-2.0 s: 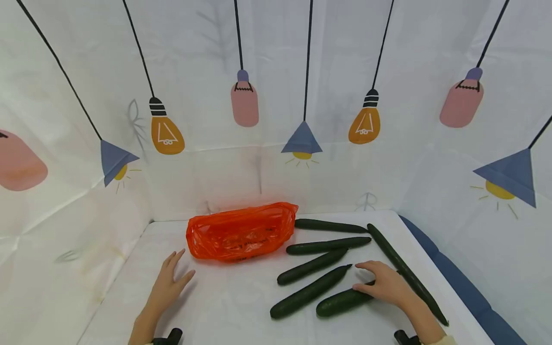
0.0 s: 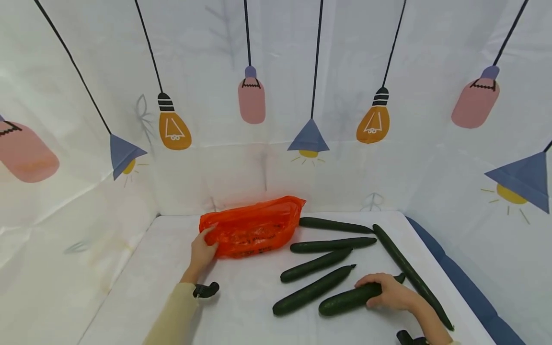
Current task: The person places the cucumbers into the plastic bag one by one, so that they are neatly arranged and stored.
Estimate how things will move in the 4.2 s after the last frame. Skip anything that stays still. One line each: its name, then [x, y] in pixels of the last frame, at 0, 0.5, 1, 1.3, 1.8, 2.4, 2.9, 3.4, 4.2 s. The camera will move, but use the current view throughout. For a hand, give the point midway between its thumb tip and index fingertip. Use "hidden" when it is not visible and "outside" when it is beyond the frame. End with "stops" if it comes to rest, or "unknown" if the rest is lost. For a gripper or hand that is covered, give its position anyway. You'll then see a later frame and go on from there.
thick green cucumber: [360, 296] [360, 297] [357, 299] [356, 299] [341, 304] [297, 279] [269, 250] [252, 228] [252, 220]
right hand: [364, 300] [365, 301] [363, 303] [363, 303] [349, 308] [305, 284] [274, 253] [255, 230] [254, 222]

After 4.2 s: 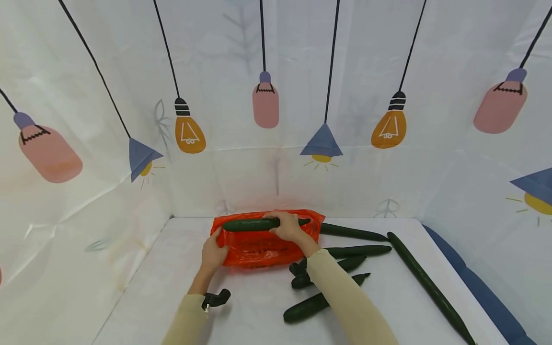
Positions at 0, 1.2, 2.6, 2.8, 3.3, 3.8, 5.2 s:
left hand: [221, 239] [237, 250] [233, 249] [230, 245] [233, 248] [234, 248] [230, 239]
right hand: [266, 226] [266, 229] [267, 235] [266, 234] [271, 238] [293, 268] [323, 294]

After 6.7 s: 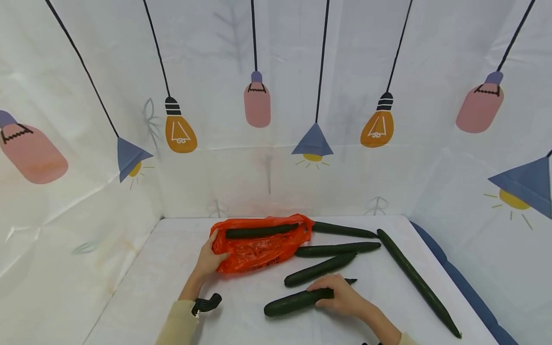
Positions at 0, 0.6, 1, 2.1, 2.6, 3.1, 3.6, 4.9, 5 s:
thick green cucumber: [309, 298] [292, 280] [281, 265] [260, 231] [258, 226] [260, 229] [261, 233] [262, 239] [263, 239]
right hand: [313, 301] [298, 285] [287, 270] [264, 234] [261, 225] [263, 230] [262, 236] [262, 241] [262, 241]

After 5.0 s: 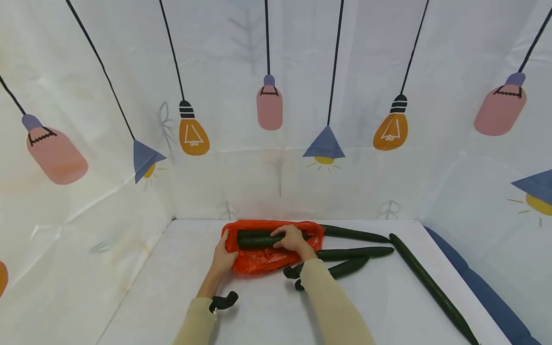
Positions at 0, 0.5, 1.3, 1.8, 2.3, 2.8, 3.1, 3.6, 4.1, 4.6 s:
right hand: [272, 243] [273, 245] [274, 245] [270, 245] [267, 244] [272, 241] [281, 245] [308, 262] [328, 270] [333, 271]

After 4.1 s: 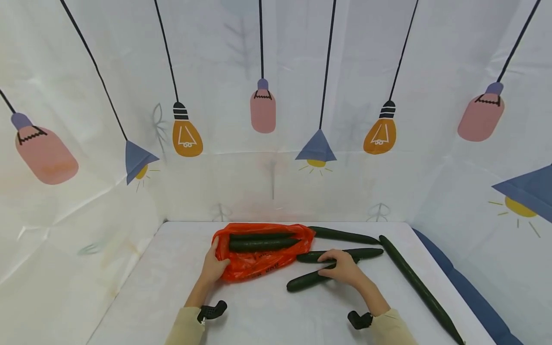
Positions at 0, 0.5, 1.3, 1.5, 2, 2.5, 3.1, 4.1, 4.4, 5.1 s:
shorter green cucumber: [323, 274] [324, 274] [326, 275] [326, 275] [319, 276] [310, 271] [293, 263] [265, 251] stops
right hand: [320, 270] [324, 272] [326, 279] [325, 279] [319, 279] [310, 275] [295, 264] [263, 253] [259, 254] [258, 257]

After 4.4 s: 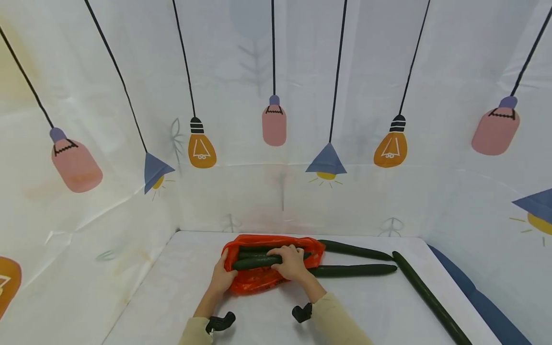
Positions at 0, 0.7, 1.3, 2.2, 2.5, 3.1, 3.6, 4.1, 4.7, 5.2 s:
right hand: [269, 264] [268, 267] [268, 268] [268, 268] [268, 270] [268, 270] [268, 271] [268, 268] [286, 264] [324, 274]

